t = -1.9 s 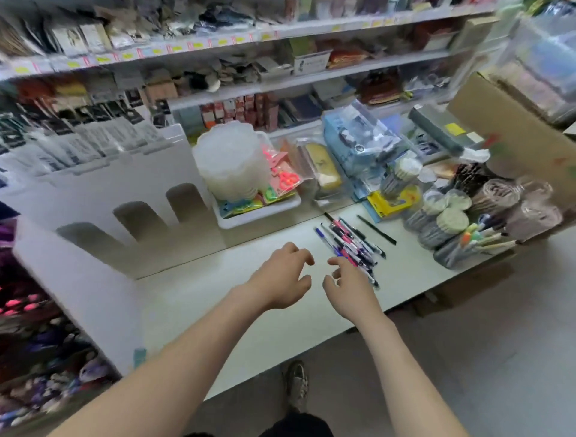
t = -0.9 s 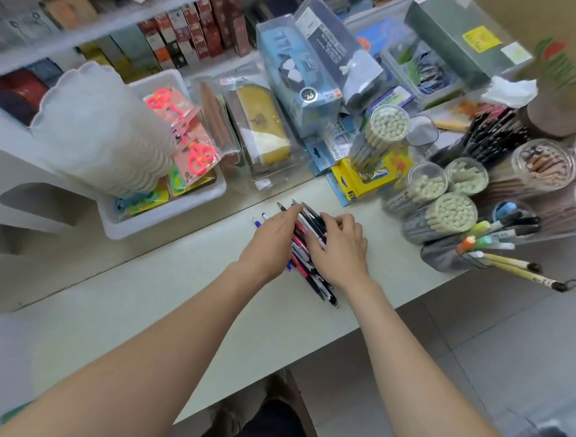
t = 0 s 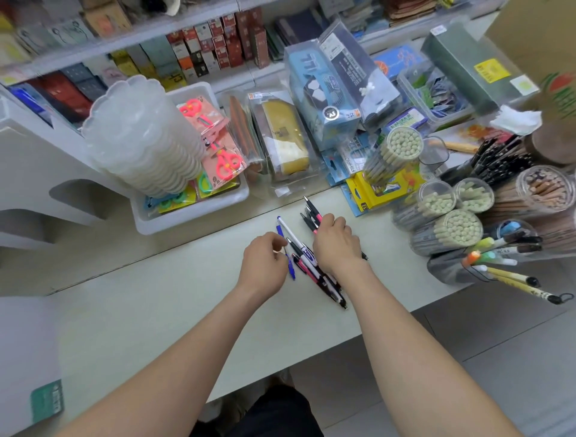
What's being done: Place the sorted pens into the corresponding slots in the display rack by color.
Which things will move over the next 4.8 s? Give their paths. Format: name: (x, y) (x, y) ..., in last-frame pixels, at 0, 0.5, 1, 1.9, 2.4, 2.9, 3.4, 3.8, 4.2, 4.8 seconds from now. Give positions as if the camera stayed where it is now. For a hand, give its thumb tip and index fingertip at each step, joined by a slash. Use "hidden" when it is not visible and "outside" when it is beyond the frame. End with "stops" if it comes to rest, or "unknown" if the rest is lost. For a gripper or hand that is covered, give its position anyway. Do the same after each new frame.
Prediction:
bunch of assorted pens: (314, 222) (304, 224) (190, 291) outside outside outside outside outside outside outside
red and black pens: hidden (305, 215) (203, 262) outside outside outside outside outside outside outside
teal and black pen: hidden hidden hidden (2, 388) outside outside hidden hidden hidden hidden
left hand: (274, 256)/(284, 244) (278, 239)/(285, 250) (229, 273)/(226, 298) outside outside outside outside outside outside outside
right hand: (323, 242)/(329, 226) (310, 232)/(317, 231) (203, 307)/(224, 227) (53, 339)/(20, 328) outside outside outside outside outside outside

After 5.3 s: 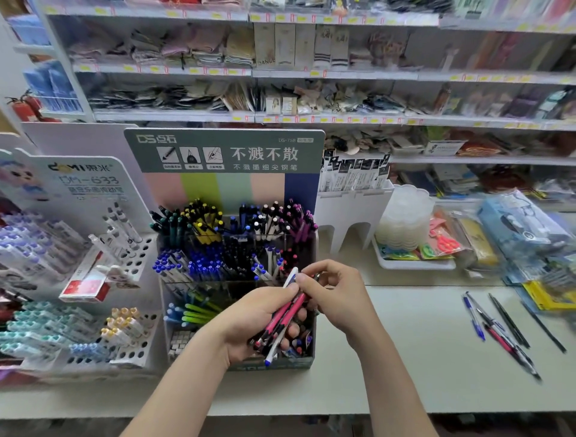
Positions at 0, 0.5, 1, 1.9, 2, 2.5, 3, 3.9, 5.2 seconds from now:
bunch of assorted pens: (280, 317) (266, 292) (266, 285) (253, 275) (253, 275) (251, 275) (252, 279) (247, 293) (232, 275)
red and black pens: (290, 312) (270, 301) (280, 285) (300, 269) (301, 264) (287, 264) stops
white pens with blue clips: hidden hidden (286, 272) (259, 261) (259, 261) (257, 262) (260, 266) (290, 245) (277, 258)
teal and black pen: hidden (261, 278) (257, 280) hidden hidden hidden hidden hidden (226, 277)
left hand: (302, 282)/(314, 307) (287, 275)/(291, 277) (282, 281)/(285, 282) (259, 263)/(272, 263) (260, 264)/(271, 263) (257, 263)/(270, 263) (255, 264)/(270, 269) (249, 286)/(266, 291) (229, 264)/(259, 272)
right hand: (298, 276)/(302, 277) (291, 265)/(286, 282) (309, 248)/(304, 274) (316, 268)/(315, 261) (320, 261)/(315, 252) (298, 254)/(300, 235) (305, 265)/(306, 251) (307, 222)/(291, 223) (292, 259)/(279, 249)

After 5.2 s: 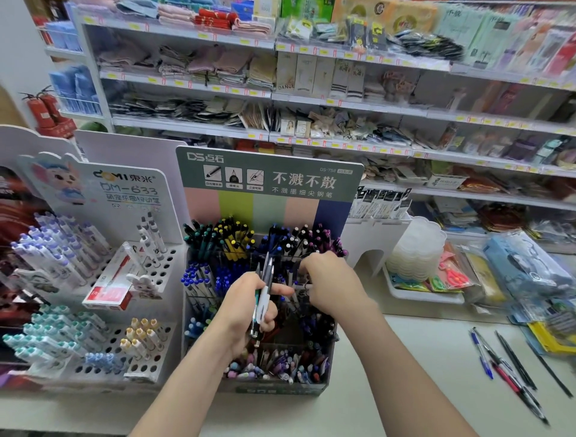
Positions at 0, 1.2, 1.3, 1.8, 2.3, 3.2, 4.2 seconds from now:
bunch of assorted pens: (263, 296) (282, 287) (282, 286) (261, 259) (274, 247) (260, 254) (215, 270)
white pens with blue clips: (303, 281) hidden hidden (292, 288) stops
teal and black pen: (256, 297) (276, 279) (275, 278) (257, 262) (272, 251) (257, 251) (214, 271)
left hand: (260, 285)/(290, 295) (298, 277)/(293, 273) (297, 274)/(293, 269) (266, 258)/(271, 269) (283, 254)/(293, 248) (252, 264)/(262, 249) (216, 277)/(219, 267)
right hand: (318, 283)/(305, 273) (296, 268)/(277, 271) (295, 264)/(280, 267) (323, 257)/(325, 253) (315, 249)/(309, 244) (286, 244)/(290, 233) (297, 254)/(292, 252)

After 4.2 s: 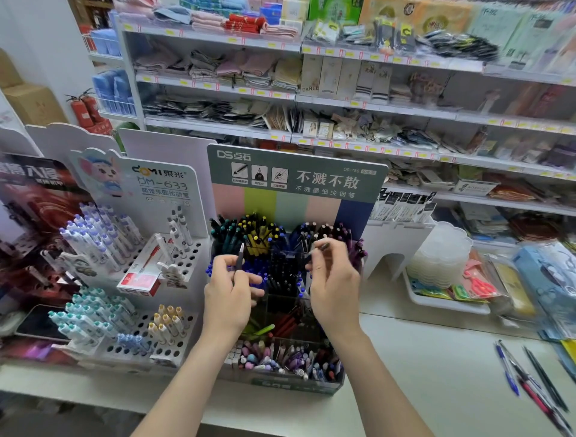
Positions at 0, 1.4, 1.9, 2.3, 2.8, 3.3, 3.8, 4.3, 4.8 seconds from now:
teal and black pen: (239, 263) (245, 250) (220, 225) (219, 226) (217, 232) (217, 232) hidden hidden hidden
left hand: (239, 269)/(243, 260) (233, 258)/(235, 243) (213, 227)/(213, 210) (208, 237)/(216, 219) (213, 238)/(221, 217) (282, 283)/(288, 281) (447, 382)/(447, 385) (539, 404)/(533, 394) (507, 386)/(514, 385)
right hand: (318, 251)/(313, 249) (269, 232)/(265, 232) (236, 221)/(237, 221) (241, 219)/(239, 219) (244, 245)/(244, 227) (321, 278)/(310, 262) (480, 371)/(463, 356) outside outside

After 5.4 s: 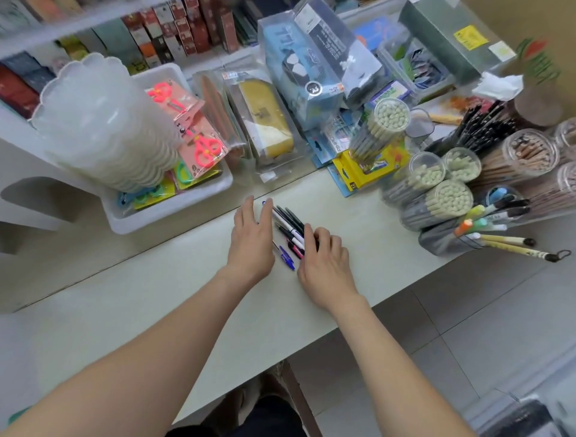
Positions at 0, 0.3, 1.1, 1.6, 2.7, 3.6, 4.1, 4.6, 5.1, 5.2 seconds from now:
bunch of blue, red, white and black pens: (290, 234) (292, 235) (292, 231) (288, 238) (208, 291) (130, 288) (72, 305) outside outside outside
left hand: (257, 244)/(265, 200) (275, 245)/(279, 219) (248, 265)/(258, 254) (249, 279)/(262, 274) (216, 270)/(227, 290) (107, 275)/(122, 265) (71, 313)/(69, 295) outside outside outside
right hand: (306, 265)/(314, 230) (309, 266)/(313, 228) (303, 255)/(310, 245) (300, 260)/(304, 248) (189, 311)/(220, 223) (203, 268)/(178, 278) (139, 316)/(94, 317) outside outside outside

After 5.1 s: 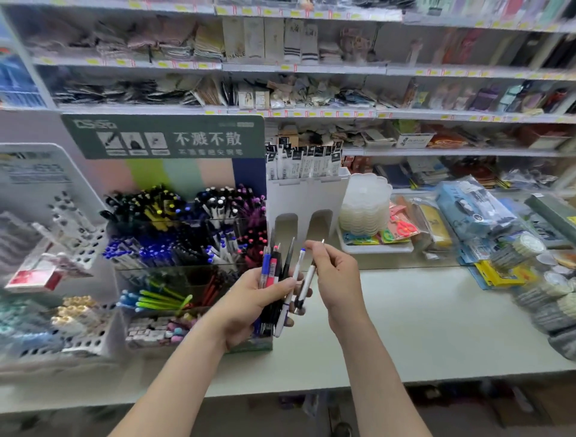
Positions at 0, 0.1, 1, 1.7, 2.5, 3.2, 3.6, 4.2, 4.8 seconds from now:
bunch of blue, red, white and black pens: (277, 287) (263, 292) (213, 282) (186, 238) (176, 211) (172, 236) stops
white pen with black clip: (307, 281) (287, 294) (237, 280) (237, 206) (212, 197) (208, 201) (206, 204) (206, 204) hidden
left hand: (294, 281)/(302, 281) (281, 289)/(289, 294) (233, 289)/(246, 295) (202, 231)/(206, 235) (188, 209)/(190, 210) (180, 228)/(198, 232) (180, 232)/(200, 237) (180, 228)/(200, 231) (186, 233)/(200, 243)
right hand: (315, 244)/(300, 250) (288, 252)/(279, 262) (237, 242)/(233, 253) (238, 215)/(241, 208) (227, 205)/(217, 201) (207, 202)/(216, 187) (218, 216)/(220, 202) (218, 199)/(218, 194) (193, 215)/(189, 230)

